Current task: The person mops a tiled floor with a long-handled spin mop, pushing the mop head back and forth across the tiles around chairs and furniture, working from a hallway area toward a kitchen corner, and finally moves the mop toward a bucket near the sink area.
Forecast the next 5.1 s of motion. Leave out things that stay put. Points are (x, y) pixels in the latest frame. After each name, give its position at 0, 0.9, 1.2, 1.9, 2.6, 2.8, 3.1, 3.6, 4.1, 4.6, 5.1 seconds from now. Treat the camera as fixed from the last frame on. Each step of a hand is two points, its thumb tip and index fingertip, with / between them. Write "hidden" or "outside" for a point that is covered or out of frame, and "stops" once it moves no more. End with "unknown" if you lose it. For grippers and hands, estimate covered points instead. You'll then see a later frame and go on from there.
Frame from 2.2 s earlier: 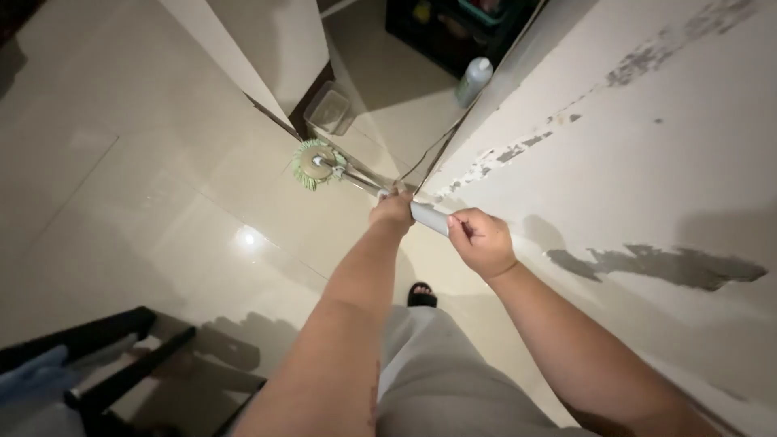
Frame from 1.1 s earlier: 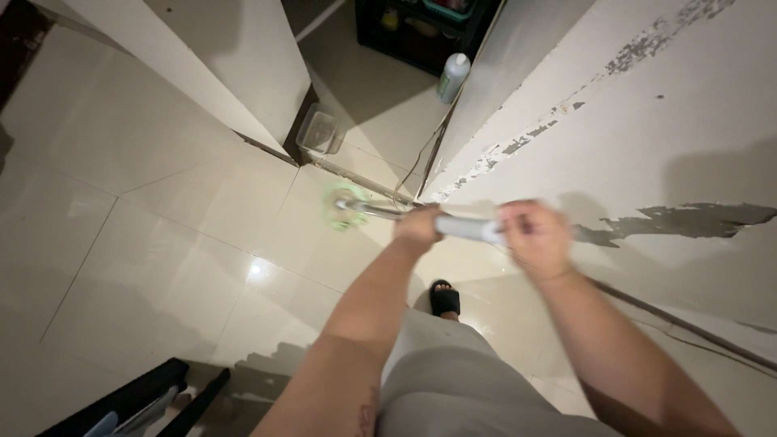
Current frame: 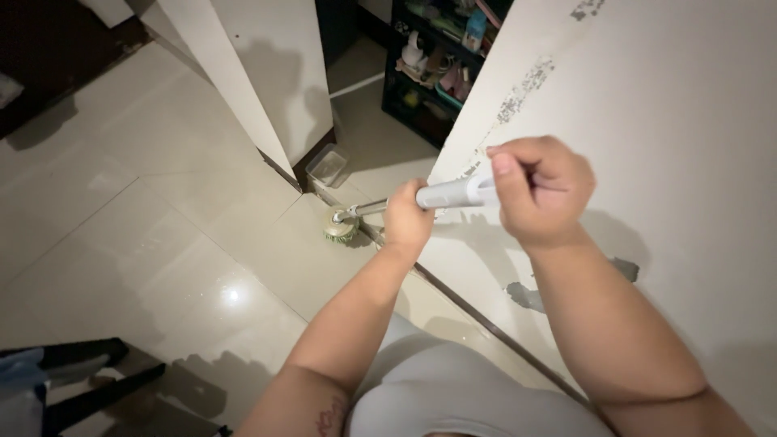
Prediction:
spin mop with green head and gray-white handle: (379, 206) (377, 162) (376, 125) (349, 48) (342, 55) (351, 59) (361, 50) (346, 39) (363, 62) (352, 83) (372, 85)
left hand: (429, 199)/(427, 188) (426, 192)/(427, 176) (420, 171)/(423, 159) (364, 133)/(364, 104) (367, 117)/(376, 107) (369, 110)/(375, 100) (367, 108)/(368, 97) (331, 126)/(329, 96) (406, 108)/(412, 94) (374, 117)/(378, 104) (413, 131)/(414, 116)
right hand: (502, 156)/(500, 159) (413, 153)/(416, 154) (401, 120)/(404, 121) (363, 80)/(368, 73) (327, 50)/(332, 46) (325, 62)/(333, 64) (341, 54)/(346, 57) (334, 72)/(337, 69) (442, 36)/(442, 29) (390, 82)/(391, 75) (408, 51)/(413, 44)

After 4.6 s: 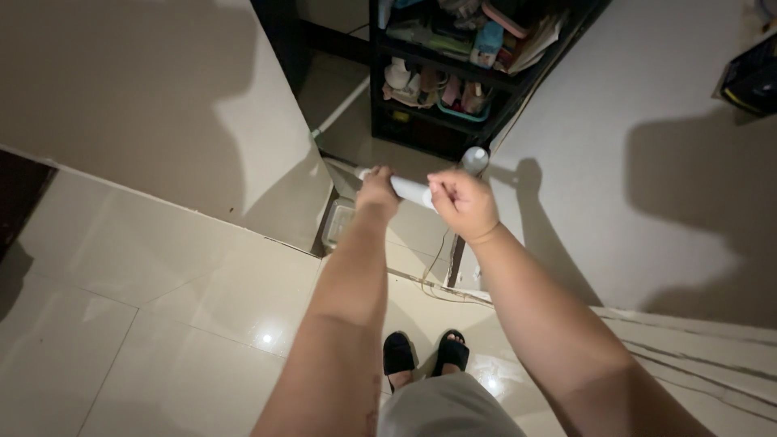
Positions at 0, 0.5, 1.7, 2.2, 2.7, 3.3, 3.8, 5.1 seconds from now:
spin mop with green head and gray-white handle: (367, 177) (420, 208) (465, 328) (497, 296) (495, 312) (522, 386) (548, 390) (492, 324)
left hand: (396, 193)/(394, 173) (471, 222)/(462, 199) (529, 307)/(521, 282) (553, 261)/(554, 250) (528, 305)/(517, 274) (513, 354)/(508, 328) (532, 335)/(530, 294) (518, 299)/(508, 282)
right hand: (434, 186)/(434, 179) (505, 206)/(510, 195) (678, 310)/(678, 310) (582, 293)/(594, 298) (560, 291)/(570, 290) (597, 351)/(619, 351) outside (652, 363)/(682, 378)

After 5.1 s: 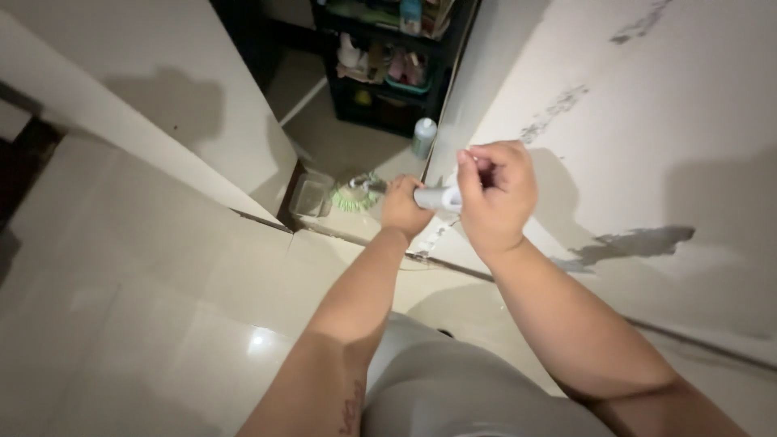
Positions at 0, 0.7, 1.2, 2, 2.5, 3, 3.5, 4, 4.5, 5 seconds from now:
spin mop with green head and gray-white handle: (388, 189) (429, 266) (391, 267) (392, 261) (430, 249) (416, 222) (427, 263) (382, 346) (406, 311) (382, 327)
left hand: (432, 199)/(421, 183) (455, 246)/(446, 236) (422, 252)/(416, 242) (440, 239)/(433, 227) (477, 222)/(473, 218) (452, 230)/(448, 217) (468, 245)/(466, 233) (413, 291)/(406, 283) (441, 280)/(431, 267) (422, 292)/(416, 281)
right hand: (460, 156)/(471, 155) (524, 241)/(545, 243) (479, 265)/(493, 272) (480, 254)/(482, 250) (510, 216)/(516, 209) (472, 252)/(473, 245) (544, 201)/(553, 198) (460, 260)/(463, 255) (462, 262)/(464, 254) (446, 263)/(449, 257)

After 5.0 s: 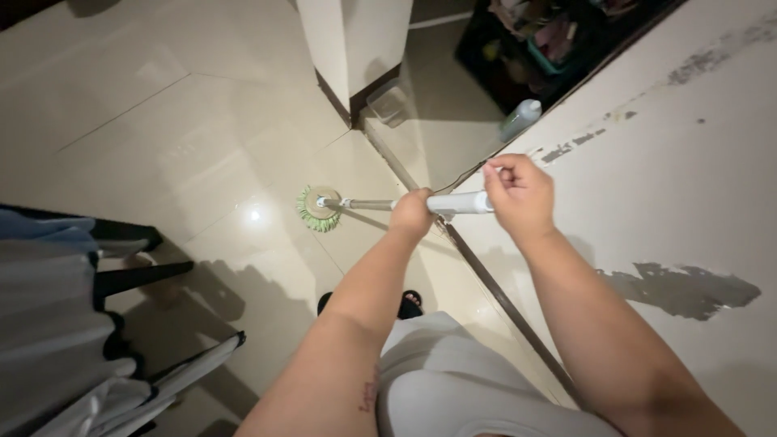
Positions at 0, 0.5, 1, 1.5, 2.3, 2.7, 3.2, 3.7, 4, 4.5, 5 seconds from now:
spin mop with green head and gray-white handle: (386, 205) (254, 240) (283, 248) (460, 250) (283, 288) (209, 321) (333, 280) (363, 277) (287, 302) (174, 339) (201, 324)
left hand: (433, 213)/(435, 201) (308, 242)/(304, 229) (353, 245)/(342, 229) (522, 254)/(518, 237) (340, 267)/(339, 259) (273, 294)/(267, 285) (400, 255)/(392, 247) (418, 259)/(422, 247) (339, 277)/(342, 268) (240, 313)/(232, 306) (274, 305)/(244, 291)
right hand: (486, 170)/(492, 167) (308, 219)/(308, 214) (339, 216)/(341, 211) (558, 227)/(563, 229) (351, 235)/(356, 229) (251, 292)/(253, 285) (377, 241)/(382, 233) (457, 209)/(463, 211) (362, 233)/(367, 228) (209, 304)/(211, 298) (247, 279)/(249, 275)

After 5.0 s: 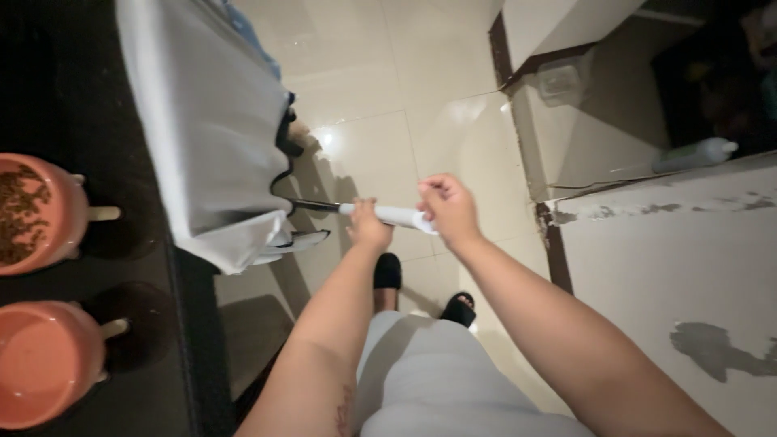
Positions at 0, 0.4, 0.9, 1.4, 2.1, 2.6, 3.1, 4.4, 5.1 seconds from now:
spin mop with green head and gray-white handle: (344, 209) (510, 227) (646, 290) (511, 294) (569, 366) outside (609, 299) outside (645, 370)
left hand: (395, 224)/(373, 199) (578, 239)/(559, 211) (714, 322)/(705, 302) (550, 311)/(550, 296) (570, 371)/(580, 358) outside (581, 333)/(597, 329) outside (612, 401)/(618, 399)
right hand: (424, 188)/(424, 185) (726, 174)/(725, 177) outside (682, 325)/(680, 325) outside outside (710, 408)/(701, 407) outside outside

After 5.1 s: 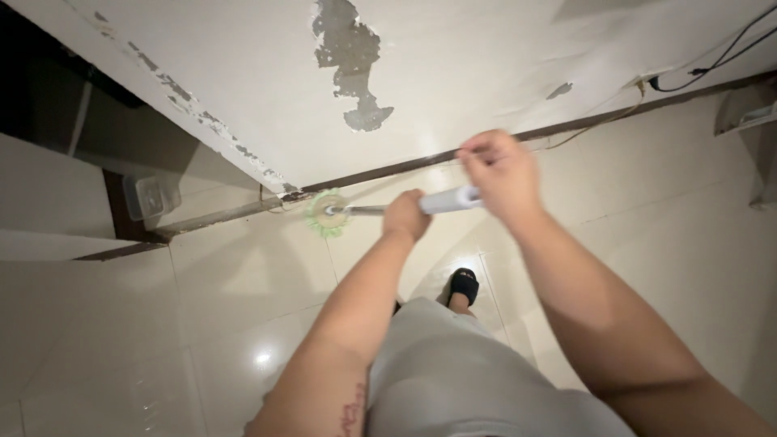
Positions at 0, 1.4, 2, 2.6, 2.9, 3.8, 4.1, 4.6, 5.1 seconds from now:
spin mop with green head and gray-white handle: (384, 210) (604, 167) (519, 194) (443, 225) (532, 185) (430, 355) (424, 429) (441, 409) (550, 210)
left hand: (427, 211)/(425, 203) (647, 177)/(639, 168) (552, 185)/(543, 172) (469, 211)/(457, 203) (561, 171)/(553, 163) (445, 302)/(429, 298) (431, 359)/(416, 361) (443, 333)/(428, 336) (571, 168)/(559, 163)
right hand: (462, 153)/(468, 148) (720, 109)/(724, 107) (629, 116)/(636, 106) (511, 175)/(512, 172) (629, 122)/(632, 105) (461, 324)/(460, 316) (434, 379)/(433, 375) (462, 360)/(458, 356) (666, 129)/(649, 125)

